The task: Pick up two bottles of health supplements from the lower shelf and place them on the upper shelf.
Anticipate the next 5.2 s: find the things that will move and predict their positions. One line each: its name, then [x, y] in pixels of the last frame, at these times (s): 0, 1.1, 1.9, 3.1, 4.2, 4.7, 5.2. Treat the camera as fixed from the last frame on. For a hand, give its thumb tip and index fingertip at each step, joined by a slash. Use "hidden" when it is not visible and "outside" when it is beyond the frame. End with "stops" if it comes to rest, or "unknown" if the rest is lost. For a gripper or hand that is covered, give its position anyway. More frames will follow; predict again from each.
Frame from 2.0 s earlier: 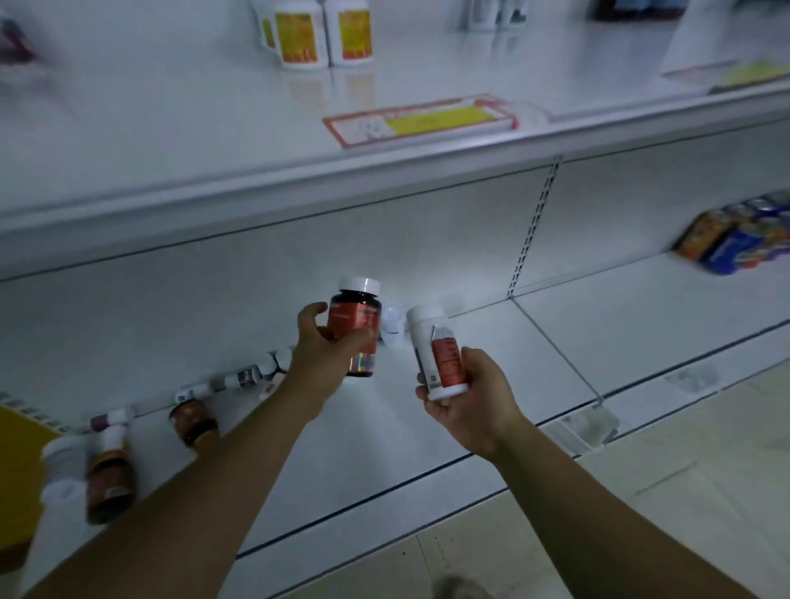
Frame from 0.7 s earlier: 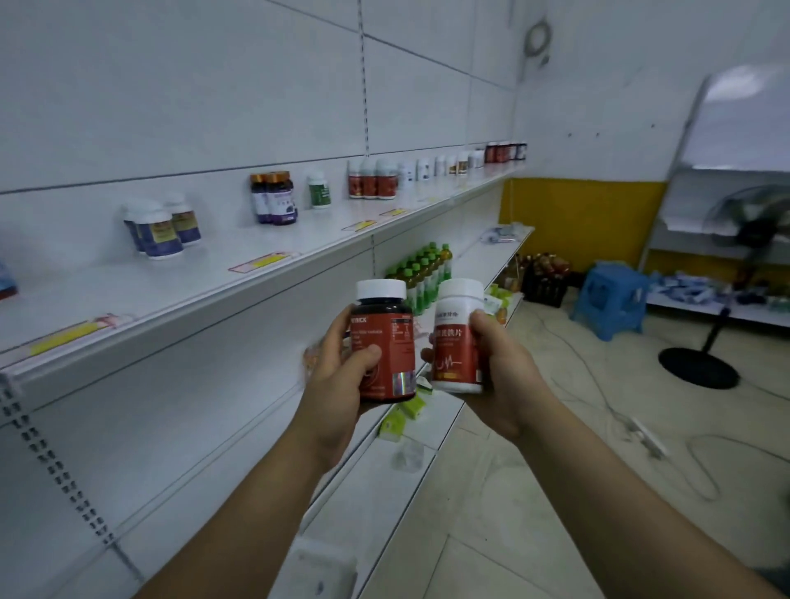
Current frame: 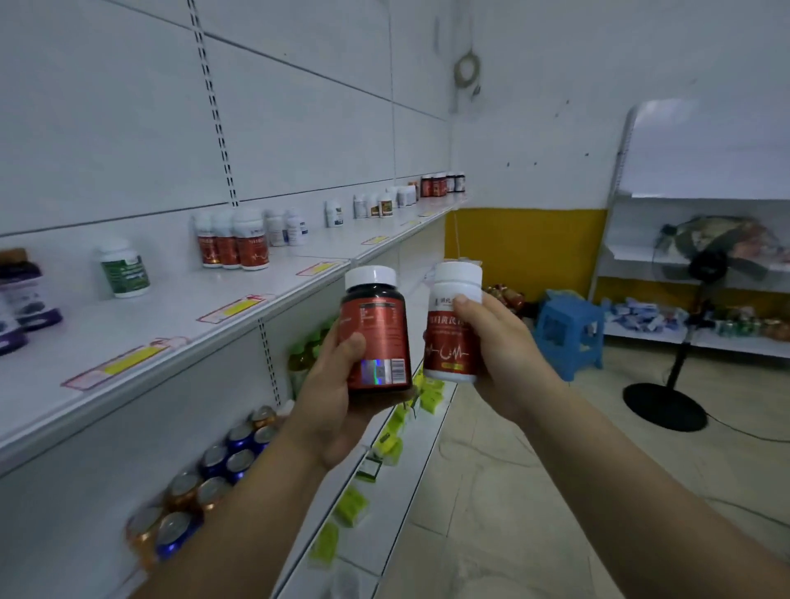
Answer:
dark Fe supplement bottle with red label and white cap: [374, 331] [307, 223] [296, 237] [491, 187] [458, 182] stops
white bottle with red heartbeat label: [453, 321] [301, 227] [259, 238] hidden hidden hidden hidden
left hand: [374, 333]/[378, 313] [306, 229]/[282, 215] [295, 245]/[262, 230] [497, 190]/[485, 182] [462, 185]/[451, 180] stops
right hand: [449, 300]/[440, 292] [303, 213]/[299, 200] [272, 237]/[262, 216] [495, 203]/[489, 191] [460, 193]/[453, 194] stops

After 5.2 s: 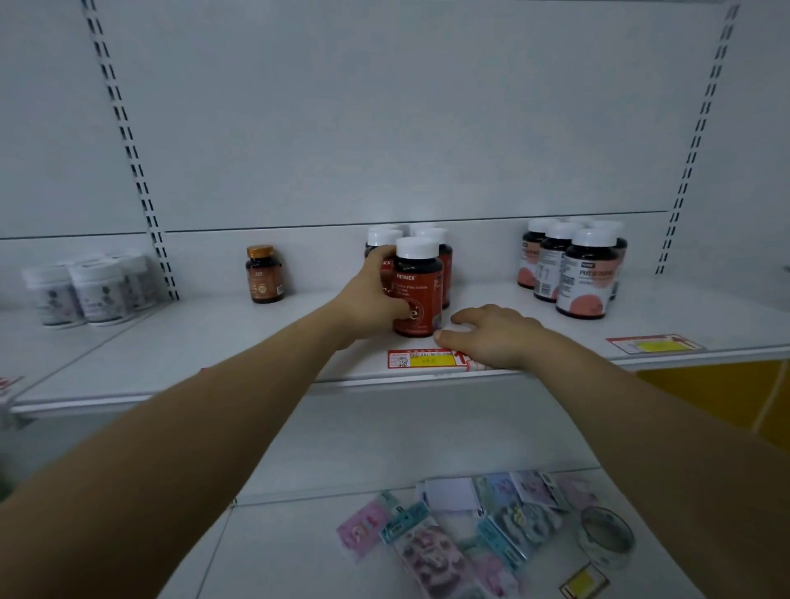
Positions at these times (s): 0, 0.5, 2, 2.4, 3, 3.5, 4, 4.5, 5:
dark Fe supplement bottle with red label and white cap: [417, 287] [423, 281] [392, 283] [386, 283] hidden hidden hidden hidden hidden
left hand: [410, 313]/[405, 255] [424, 298]/[405, 225] [401, 295]/[367, 230] [317, 311]/[301, 266] outside outside unknown
right hand: [429, 333]/[450, 314] [445, 335]/[459, 314] [446, 334]/[460, 314] [396, 256]/[423, 225] outside outside outside outside outside

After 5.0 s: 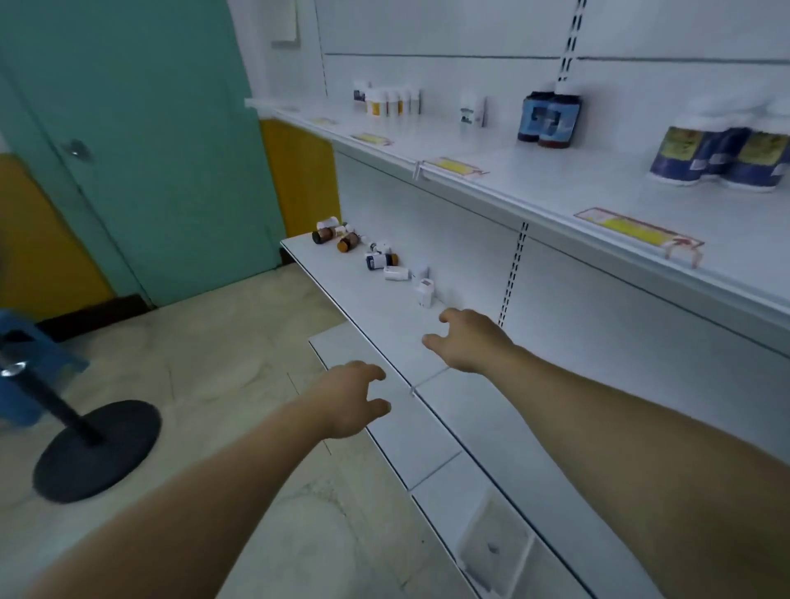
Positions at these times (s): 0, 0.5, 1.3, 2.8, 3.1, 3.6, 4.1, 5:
white bottle with blue-striped white label: [421, 274] [421, 274] [416, 271] [295, 170] [306, 153] [420, 160] [694, 130] hidden
white bottle with gold and teal label: [426, 293] [426, 293] [422, 291] [311, 207] [313, 182] [437, 186] outside hidden
left hand: [391, 399]/[383, 368] [334, 299]/[342, 286] [400, 263]/[418, 249] [262, 139]/[293, 146] [278, 147]/[287, 109] [377, 155]/[418, 118] [670, 123]/[756, 18] unknown
right hand: [422, 334]/[442, 314] [373, 285]/[396, 279] [407, 285]/[430, 272] [290, 171]/[309, 164] [279, 128]/[305, 128] [399, 109]/[421, 88] outside unknown

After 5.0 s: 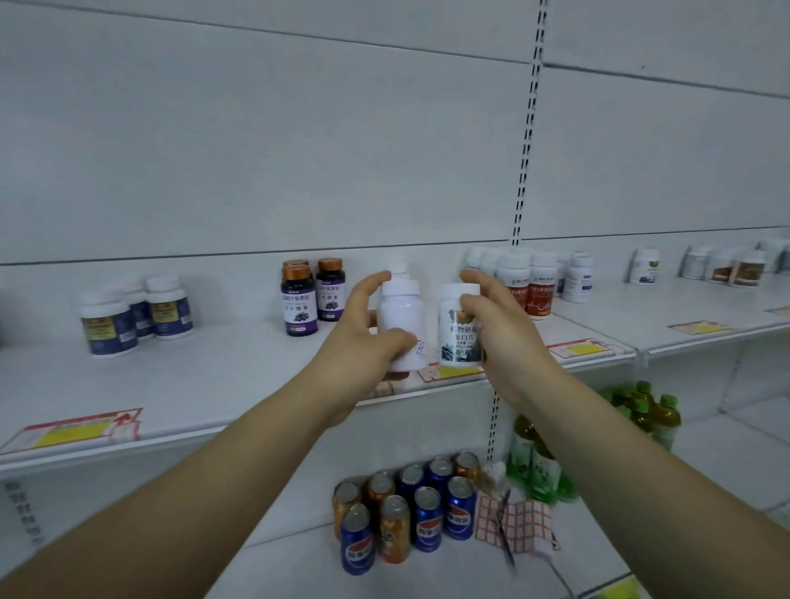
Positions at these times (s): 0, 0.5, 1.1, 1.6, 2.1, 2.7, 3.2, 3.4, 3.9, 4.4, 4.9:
white bottle with blue-striped white label: [401, 325] [579, 308] [748, 305] [667, 289] [617, 278] [638, 272] [638, 272] [638, 272] [638, 272] hidden hidden
white bottle with gold and teal label: [460, 325] [621, 306] [773, 298] [677, 287] [658, 284] [671, 282] [670, 269] [664, 266] [663, 264] hidden hidden
left hand: [412, 332]/[395, 267] [576, 328]/[571, 260] [747, 319]/[719, 266] [662, 303]/[648, 266] [608, 291]/[593, 253] [629, 280]/[615, 238] [697, 302]/[651, 293] [694, 302]/[650, 292] [699, 296]/[655, 289] [672, 330]/[613, 299] outside
right hand: [459, 303]/[450, 269] [623, 284]/[618, 261] [776, 275]/[766, 255] [673, 272]/[666, 255] [658, 285]/[648, 258] [671, 281]/[659, 258] [673, 269]/[664, 249] [667, 266]/[660, 249] [665, 263]/[657, 242] [623, 265]/[588, 234] outside

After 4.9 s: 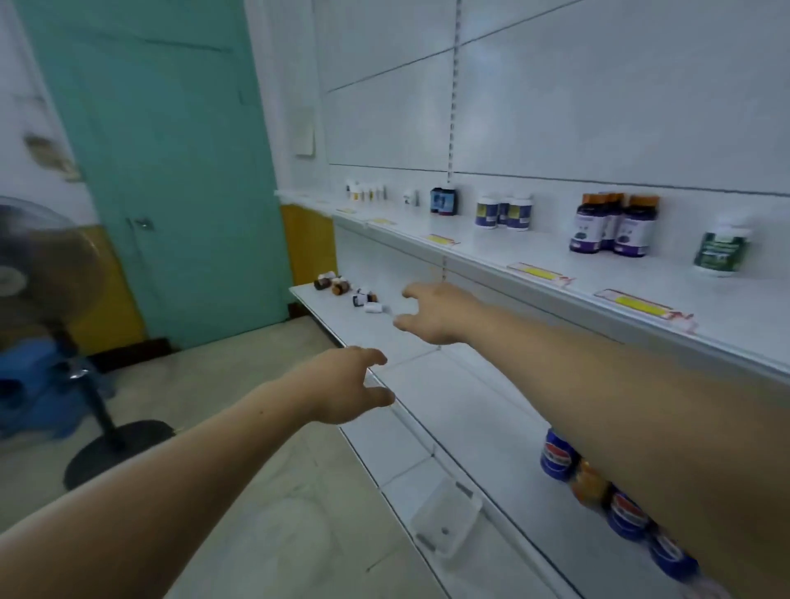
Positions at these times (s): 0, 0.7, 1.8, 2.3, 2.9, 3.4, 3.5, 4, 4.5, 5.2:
wide white jar with gray print: hidden [326, 275] [326, 275] [326, 275] [326, 277] [283, 238] [275, 229] [252, 200] [235, 199] [286, 216]
amber bottle with copper label and gold cap: [322, 283] [322, 283] [322, 283] [322, 283] [322, 292] [288, 244] [281, 238] [253, 208] [223, 205] [278, 226]
left hand: [398, 390]/[389, 352] [323, 299]/[319, 291] [293, 263]/[297, 262] [305, 270]/[308, 272] [322, 281]/[328, 277] [280, 235]/[291, 233] [274, 223]/[282, 229] [250, 195]/[258, 202] [232, 196]/[247, 196] [283, 213]/[297, 212]
right hand: [394, 317]/[404, 290] [340, 278]/[349, 267] [312, 252]/[322, 252] [314, 263]/[321, 270] [313, 287]/[323, 291] [281, 237]/[289, 240] [273, 228]/[285, 234] [245, 202]/[257, 204] [215, 196]/[230, 201] [271, 213]/[290, 219]

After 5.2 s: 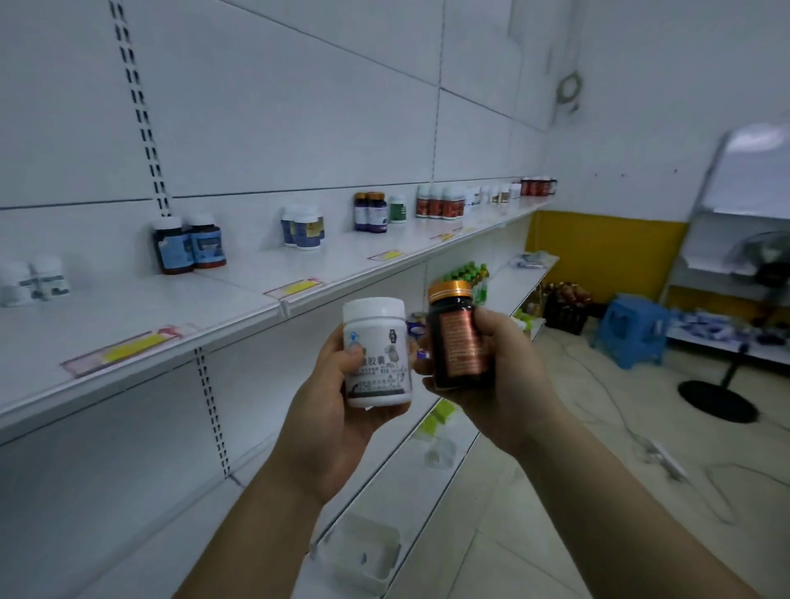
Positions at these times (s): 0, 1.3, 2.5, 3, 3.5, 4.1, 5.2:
wide white jar with gray print: [375, 352] [565, 227] [551, 199] [539, 189] [548, 188] [531, 191] [535, 189]
amber bottle with copper label and gold cap: [458, 335] [594, 224] [555, 200] [538, 192] [541, 189] [531, 191] [531, 192]
left hand: [365, 355]/[381, 319] [563, 223]/[563, 211] [551, 203]/[546, 187] [537, 193]/[532, 177] [547, 193]/[543, 180] [530, 196]/[521, 184] [545, 197]/[531, 197]
right hand: [465, 315]/[430, 317] [593, 215]/[585, 216] [560, 191]/[551, 195] [542, 182]/[534, 185] [544, 181]/[539, 183] [533, 187]/[530, 184] [536, 190]/[530, 180]

